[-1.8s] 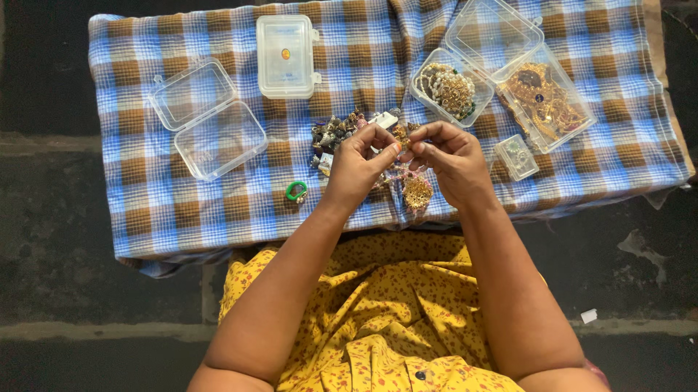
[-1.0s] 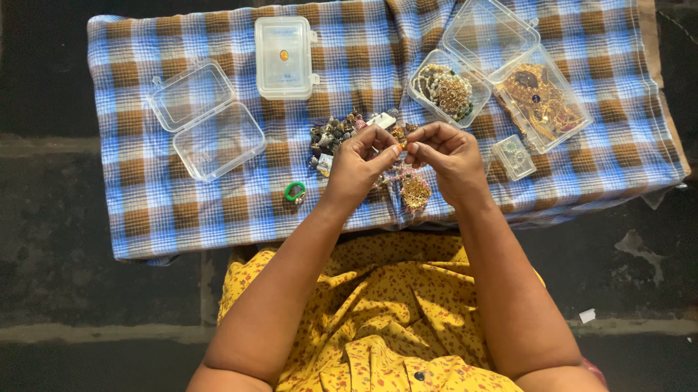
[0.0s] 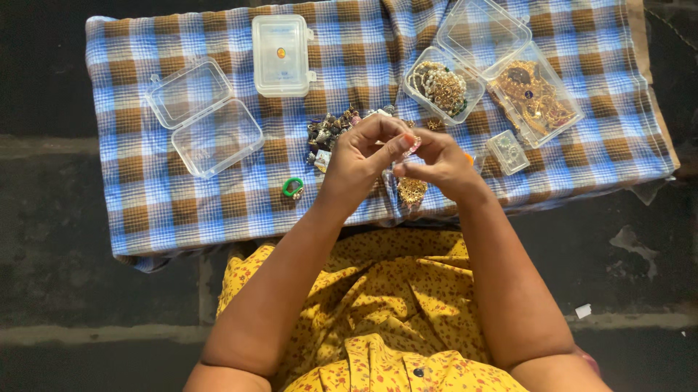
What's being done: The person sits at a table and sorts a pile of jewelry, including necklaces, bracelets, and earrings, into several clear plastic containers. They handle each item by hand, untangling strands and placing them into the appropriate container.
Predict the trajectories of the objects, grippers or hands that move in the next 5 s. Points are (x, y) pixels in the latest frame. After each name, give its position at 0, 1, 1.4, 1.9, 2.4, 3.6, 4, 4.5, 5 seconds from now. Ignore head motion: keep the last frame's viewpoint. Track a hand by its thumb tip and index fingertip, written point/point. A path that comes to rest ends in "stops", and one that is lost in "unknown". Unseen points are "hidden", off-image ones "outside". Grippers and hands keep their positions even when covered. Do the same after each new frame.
pink beaded necklace with gold pendant: (408, 161) (365, 150) (382, 146) (378, 133) (371, 135) (390, 121) (386, 124) (389, 125) (394, 127)
left hand: (408, 140)/(409, 145) (295, 86)/(301, 90) (357, 116)/(350, 132) (364, 116)/(374, 96) (342, 109)/(377, 93) (313, 91)/(337, 74) (309, 90)/(327, 78) (309, 92)/(324, 87) (303, 90)/(319, 90)
right hand: (398, 167)/(392, 148) (418, 172)/(405, 153) (412, 137)/(405, 132) (404, 151)/(395, 136) (394, 149)/(388, 136) (462, 139)/(460, 133) (466, 139)/(457, 129) (476, 151)/(466, 138) (480, 139)/(479, 139)

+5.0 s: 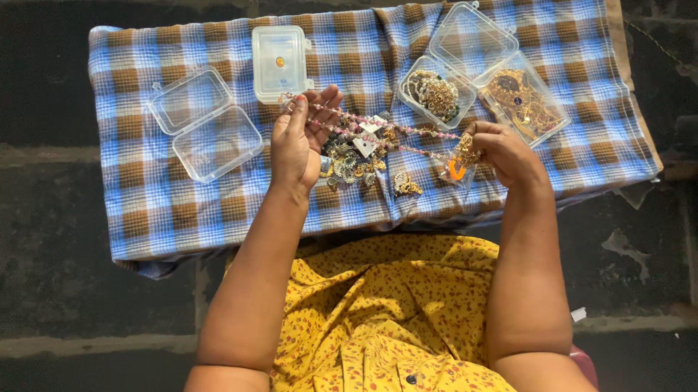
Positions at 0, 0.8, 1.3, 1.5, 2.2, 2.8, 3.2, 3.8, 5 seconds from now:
pink beaded necklace with gold pendant: (387, 132) (395, 121) (404, 132) (413, 136) (407, 142) (390, 148) (432, 130) (427, 78) (421, 83)
left hand: (299, 96)/(314, 96) (293, 93)/(308, 93) (321, 102)/(336, 105) (352, 112)/(366, 118) (387, 141)/(393, 146) (389, 132)/(395, 131) (386, 132)/(390, 114) (387, 129)/(388, 114) (364, 116)/(363, 103)
right hand: (470, 143)/(469, 143) (496, 123)/(494, 132) (486, 120)/(479, 113) (470, 120)/(461, 111) (426, 139)/(415, 127) (385, 173)/(378, 159) (427, 141)/(428, 125) (427, 92)/(433, 64) (417, 186)/(424, 175)

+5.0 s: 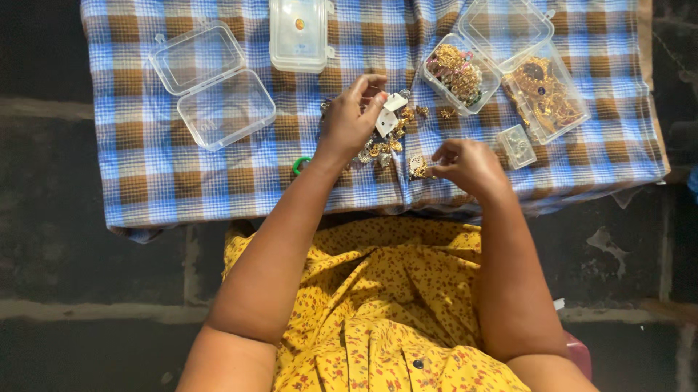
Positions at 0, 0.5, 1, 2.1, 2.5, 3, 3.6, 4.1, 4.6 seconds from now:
tiny clear plastic box: (516, 147) (516, 147) (516, 147) (516, 147) (512, 148) (508, 143) (449, 123) (440, 128) (442, 125)
round silver filigree earring: (417, 164) (415, 167) (411, 166) (418, 140) (409, 144) (408, 134) (400, 135) hidden hidden
small silver dangling jewelry piece: hidden (430, 153) (438, 147) (451, 158) stops
left hand: (384, 94)/(384, 80) (403, 133)/(405, 120) (404, 148)/(407, 136) (415, 147)/(420, 128) (408, 141)/(412, 135) (400, 128)/(415, 120) (394, 129)/(407, 120) (416, 149)/(413, 107) (420, 153)/(425, 105)
right hand: (428, 173)/(437, 162) (422, 160)/(432, 156) (435, 154)/(428, 144) (427, 135)/(426, 132) (499, 147)/(515, 129) (488, 157)/(515, 124) (438, 138)/(442, 109) (435, 150)/(441, 115) (438, 144)/(448, 98)

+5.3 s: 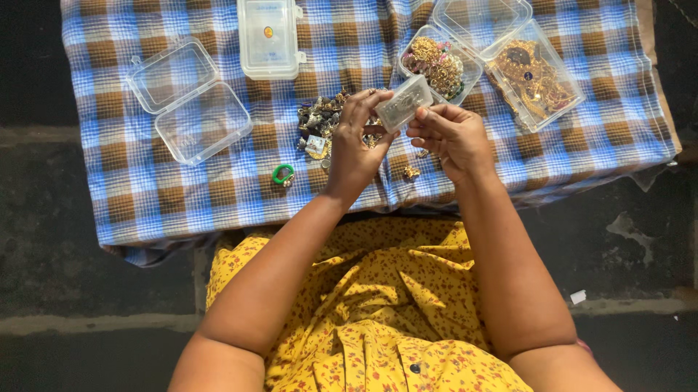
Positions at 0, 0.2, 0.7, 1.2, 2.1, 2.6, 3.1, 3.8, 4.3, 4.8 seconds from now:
left hand: (399, 134)/(392, 96) (397, 132)/(391, 94) (398, 130)/(387, 93) (399, 129)/(385, 90) (396, 125)/(382, 86) (392, 124)/(382, 82) (392, 140)/(391, 95) (353, 108)/(373, 75) (368, 112)/(383, 72) (381, 120)/(382, 75)
right hand: (426, 110)/(421, 112) (420, 111)/(415, 112) (420, 110)/(420, 107) (425, 106)/(432, 98) (401, 120)/(393, 115) (398, 117)/(397, 114) (430, 113)/(434, 76) (426, 122)/(433, 68) (417, 126)/(425, 71) (413, 127)/(419, 74)

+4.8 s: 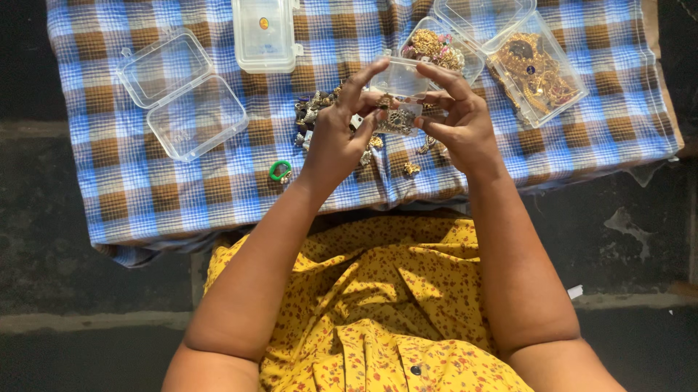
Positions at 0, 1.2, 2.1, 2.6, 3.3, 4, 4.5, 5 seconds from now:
round silver filigree earring: (384, 109) hidden (386, 122) (388, 126) hidden hidden hidden (391, 124)
left hand: (381, 116)/(382, 70) (389, 129)/(378, 119) (371, 99)/(362, 96) (369, 104)/(369, 89) (402, 125)/(404, 113) (386, 124)/(380, 116) (384, 124)/(375, 114) (386, 124)/(380, 117)
right hand: (413, 124)/(420, 70) (409, 126)/(412, 72) (408, 126)/(410, 72) (411, 129)/(409, 74) (404, 131)/(400, 79) stops

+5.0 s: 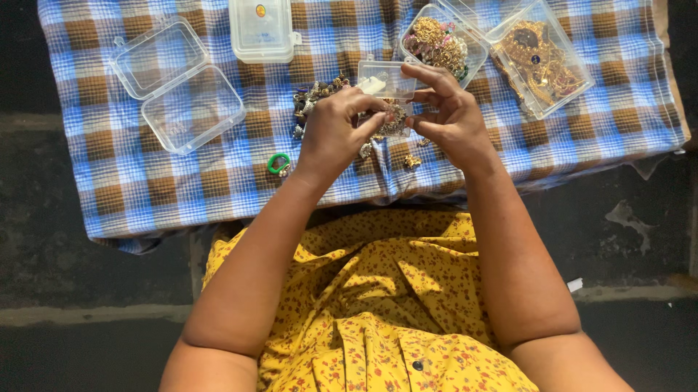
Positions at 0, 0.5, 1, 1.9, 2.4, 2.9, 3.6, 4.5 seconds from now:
tiny clear plastic box: (388, 103) (390, 104) (390, 103) (388, 105) (391, 93) (392, 90) (399, 88) (505, 91)
left hand: (388, 117)/(382, 111) (389, 113)/(389, 100) (387, 119)/(383, 107) (389, 123)/(377, 98) (382, 123)/(376, 69) (385, 113)/(381, 65) (385, 109)/(387, 68) (364, 115)/(343, 63)
right hand: (410, 125)/(404, 69) (410, 125)/(405, 70) (411, 126)/(404, 70) (409, 125)/(401, 70) (418, 110)/(426, 53) (422, 104)/(415, 89) (421, 107)/(421, 80) (508, 105)/(526, 95)

